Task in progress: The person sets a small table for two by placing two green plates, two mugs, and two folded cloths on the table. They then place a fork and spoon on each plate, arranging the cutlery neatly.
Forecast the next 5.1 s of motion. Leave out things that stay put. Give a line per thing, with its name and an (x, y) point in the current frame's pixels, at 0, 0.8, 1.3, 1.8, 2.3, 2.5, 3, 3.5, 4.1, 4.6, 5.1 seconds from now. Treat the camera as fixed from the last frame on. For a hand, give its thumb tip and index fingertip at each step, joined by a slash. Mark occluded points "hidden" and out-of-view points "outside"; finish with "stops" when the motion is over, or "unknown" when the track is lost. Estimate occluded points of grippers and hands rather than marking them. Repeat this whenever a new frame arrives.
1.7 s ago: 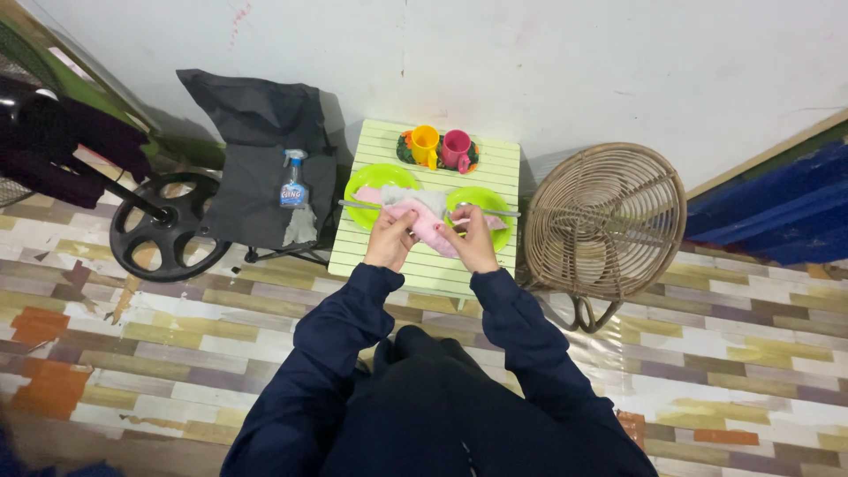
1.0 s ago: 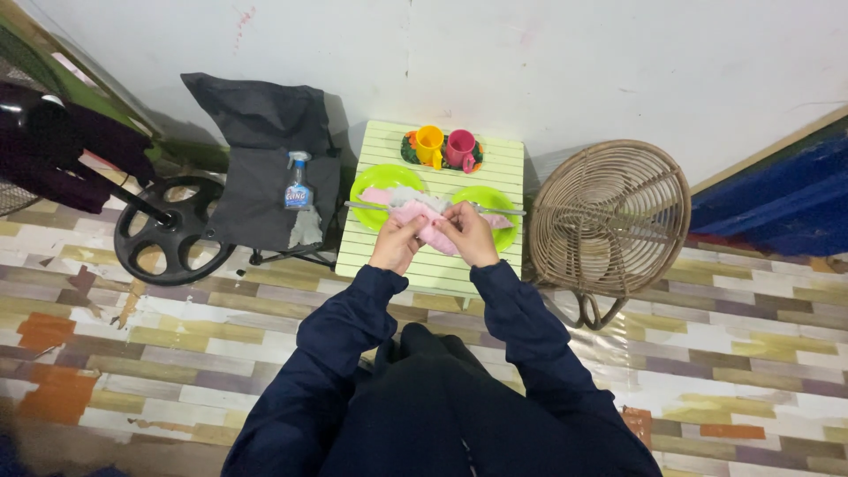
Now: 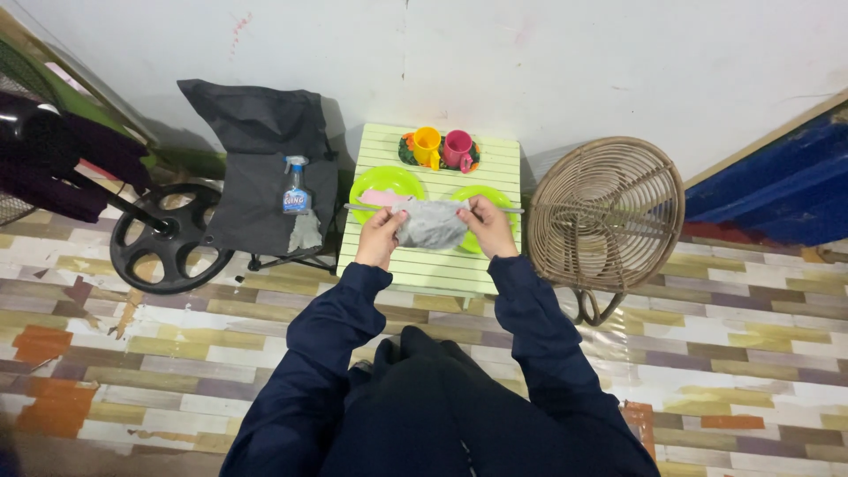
left hand: (403, 214)/(402, 214) (407, 211)/(413, 199) (424, 225)/(418, 205) (422, 227)/(424, 229) (407, 208)/(413, 211) (418, 220)/(416, 209) (426, 240)/(419, 219) (419, 229)/(423, 219) (413, 221)/(414, 211) (413, 219)/(415, 214) (405, 224)/(410, 206)
right hand: (461, 213)/(463, 212) (447, 232)/(447, 222) (445, 225)/(450, 212) (445, 225)/(451, 214) (443, 232)/(435, 213) (436, 240)/(432, 218) (445, 232)/(446, 219) (454, 221)/(451, 210) (446, 229)/(433, 212) (442, 231)/(446, 214) (439, 233)/(440, 220)

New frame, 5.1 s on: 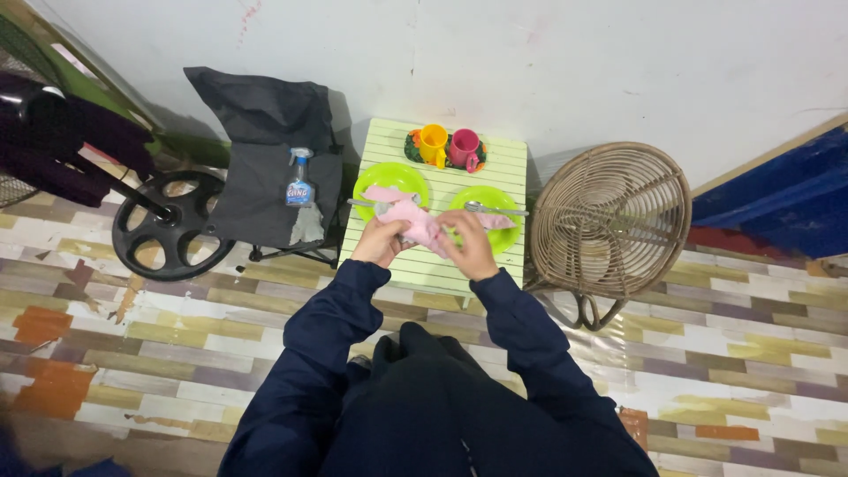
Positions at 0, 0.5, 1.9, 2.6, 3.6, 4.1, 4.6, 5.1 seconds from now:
pink and grey cloth: (416, 224) (425, 224) (446, 221) (429, 229) (420, 218) (424, 218) (420, 221) (416, 220)
left hand: (405, 223)/(410, 205) (414, 219)/(416, 216) (429, 221)/(434, 222) (407, 210)/(406, 213) (374, 196)/(382, 188) (394, 205)/(398, 192) (383, 203)/(389, 187) (381, 202)/(390, 184)
right hand: (439, 234)/(440, 221) (438, 233)/(441, 218) (452, 227)/(464, 193) (467, 218)/(471, 199) (472, 217)/(472, 214) (477, 224)/(478, 220) (472, 227)/(469, 222) (461, 242)/(459, 226)

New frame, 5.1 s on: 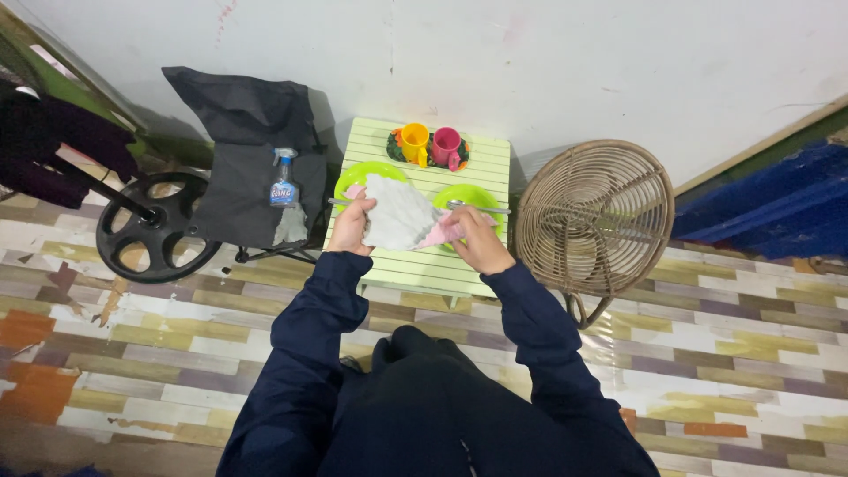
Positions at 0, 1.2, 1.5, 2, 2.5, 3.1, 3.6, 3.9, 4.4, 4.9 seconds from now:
left hand: (371, 201)/(380, 182) (332, 199)/(388, 194) (325, 206)/(392, 193) (325, 211)/(394, 192) (375, 215)/(386, 192) (350, 207)/(392, 196) (403, 222)/(402, 206) (393, 217)/(388, 202) (400, 220)/(394, 193) (414, 221)/(408, 197)
right hand: (451, 240)/(449, 223) (431, 253)/(421, 241) (430, 244)/(427, 233) (429, 232)/(432, 224) (448, 239)/(439, 224) (445, 236)/(435, 218) (441, 237)/(435, 228) (429, 245)/(430, 237) (423, 242)/(424, 232) (430, 243)/(436, 231)

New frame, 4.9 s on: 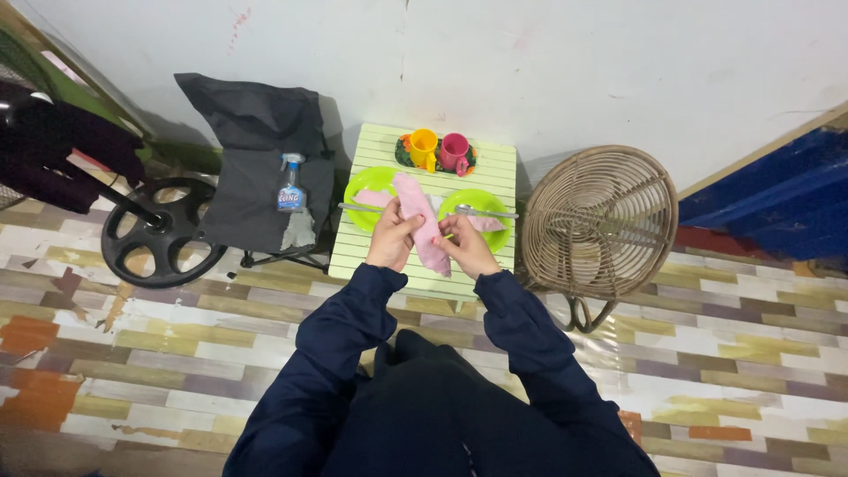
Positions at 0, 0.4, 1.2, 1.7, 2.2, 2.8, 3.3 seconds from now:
pink and grey cloth: (421, 223) (432, 227) (454, 216) (435, 214) (422, 244) (399, 261) (405, 263)
left hand: (420, 218)/(414, 194) (436, 226)/(431, 209) (438, 234)/(436, 224) (386, 219)/(388, 208) (392, 248)/(393, 245) (400, 267)/(394, 253) (404, 258)/(406, 246)
right hand: (436, 240)/(441, 228) (453, 217)/(451, 217) (477, 207)/(477, 196) (467, 222)/(468, 212) (436, 247)/(440, 234) (417, 258)/(417, 252) (416, 256)/(416, 249)

